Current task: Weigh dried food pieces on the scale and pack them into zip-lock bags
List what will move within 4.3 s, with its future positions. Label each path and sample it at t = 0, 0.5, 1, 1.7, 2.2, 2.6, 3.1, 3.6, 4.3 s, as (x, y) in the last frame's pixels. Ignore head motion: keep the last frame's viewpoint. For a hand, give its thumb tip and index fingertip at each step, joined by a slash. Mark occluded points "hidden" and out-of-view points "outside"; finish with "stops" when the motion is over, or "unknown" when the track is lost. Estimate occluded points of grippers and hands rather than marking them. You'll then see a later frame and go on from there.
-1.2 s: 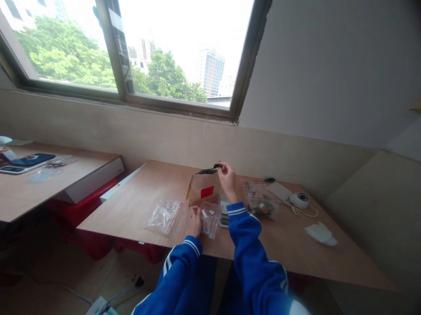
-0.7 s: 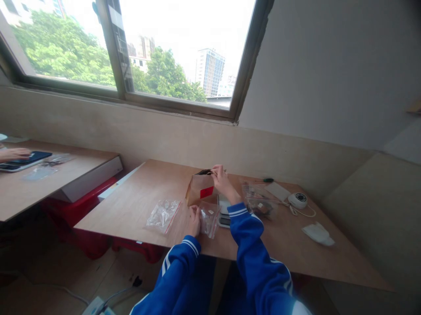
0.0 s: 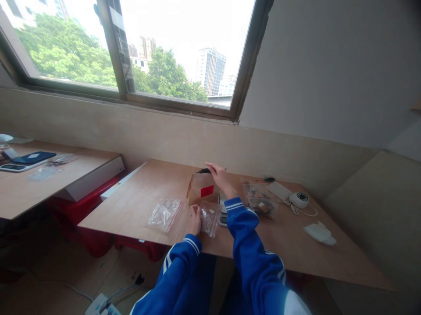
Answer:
clear zip-lock bag: (209, 219) (209, 219) (194, 212) (165, 212) stops
clear zip-lock bag: hidden hidden hidden hidden hidden (261, 204) (258, 204) (262, 207) (270, 225)
small brown dried food piece: hidden hidden hidden (196, 217) (212, 166) hidden hidden hidden hidden
left hand: (198, 207)/(199, 209) (197, 208)/(198, 209) (184, 208)/(178, 202) (174, 213)/(174, 205) (174, 217)/(173, 207) (174, 216)/(174, 207) (170, 204)/(173, 199) (208, 180)/(211, 171) (176, 205)/(173, 196)
right hand: (209, 168)/(204, 164) (229, 202)/(230, 199) (213, 206)/(209, 207) (196, 218)/(195, 217) (212, 168)/(212, 167) (233, 180)/(229, 177) (263, 205)/(260, 198) (272, 217)/(271, 217) (274, 224)/(275, 221)

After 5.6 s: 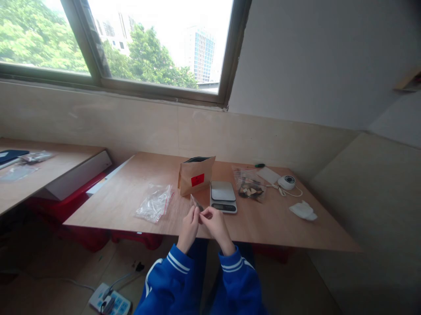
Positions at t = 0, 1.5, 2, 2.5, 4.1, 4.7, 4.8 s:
clear zip-lock bag: (197, 209) (199, 199) (200, 200) stops
left hand: (199, 208)/(201, 216) (194, 199)/(197, 193) unknown
right hand: (199, 211)/(200, 218) (198, 197)/(197, 194) (200, 199)/(199, 195) (201, 202)/(201, 195) (201, 213)/(201, 204) (203, 211)/(202, 206) (201, 213)/(201, 208)

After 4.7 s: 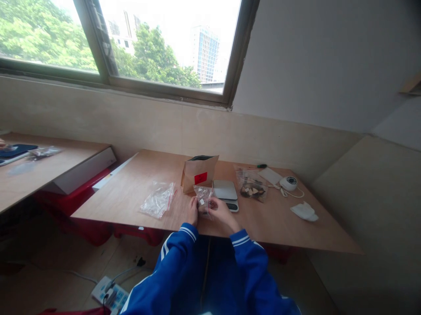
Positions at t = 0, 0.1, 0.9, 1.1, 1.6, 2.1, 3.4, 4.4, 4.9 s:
tan dried food slice: hidden hidden (212, 189) (215, 160) (199, 160) hidden hidden hidden hidden
right hand: (205, 209)/(204, 203) (204, 211)/(203, 206) (217, 187)/(217, 183) (220, 161)/(221, 157) (202, 161)/(199, 160) (217, 177)/(211, 177) (204, 213)/(203, 207) (207, 153)/(205, 152) (204, 163)/(200, 165)

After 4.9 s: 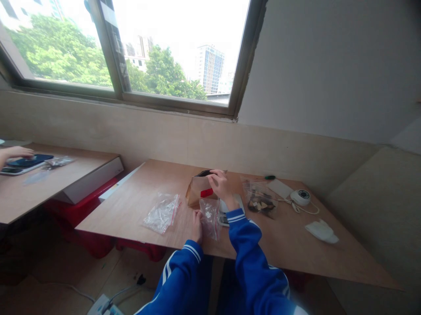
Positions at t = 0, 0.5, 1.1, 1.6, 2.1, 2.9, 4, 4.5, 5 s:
clear zip-lock bag: (210, 218) (210, 220) (213, 223) (206, 223) (163, 211) stops
clear zip-lock bag: hidden (262, 200) (262, 200) (262, 200) (259, 198) (219, 213) (216, 224) (215, 214) (208, 208)
right hand: (210, 176)/(206, 177) (211, 227)/(219, 214) (227, 218)/(225, 217) (232, 219)/(227, 219) (267, 197)/(265, 196) (229, 212)/(225, 215) (234, 217)/(233, 224) (232, 209)/(232, 212) (213, 211)/(211, 203)

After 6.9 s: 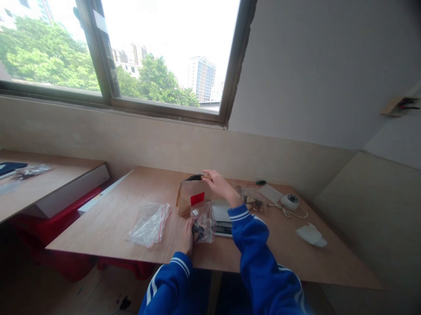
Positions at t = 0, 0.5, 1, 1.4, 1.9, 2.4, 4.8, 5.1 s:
clear zip-lock bag: (203, 222) (202, 222) (201, 223) (203, 225) (202, 224) (202, 223) hidden (204, 236)
dark dried food strip: hidden hidden hidden (210, 227) (207, 173) hidden hidden hidden
black dried food slice: hidden hidden hidden hidden hidden (197, 232) (208, 181) (199, 176)
right hand: (204, 178)/(201, 173) (201, 181)/(200, 176) (200, 230)/(201, 222) (201, 227)/(202, 225) (204, 174)/(203, 172) (217, 220)/(213, 218) (204, 184)/(207, 177) (196, 175)/(196, 171)

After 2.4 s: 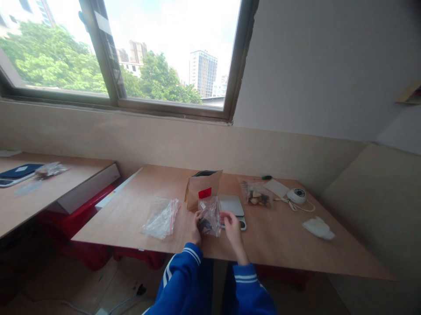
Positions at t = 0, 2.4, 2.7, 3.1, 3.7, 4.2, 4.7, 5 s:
clear zip-lock bag: (210, 216) hidden (213, 228) (213, 230) (212, 226) (212, 227) (217, 230) (216, 228)
black dried food slice: (205, 225) (216, 176) (206, 171) hidden hidden hidden hidden hidden
right hand: (225, 213)/(220, 212) (211, 179)/(214, 173) (203, 171)/(203, 167) (207, 176)/(201, 175) (222, 234)/(217, 231) (214, 225)/(214, 223) (214, 224)/(217, 221) (217, 224)/(219, 221)

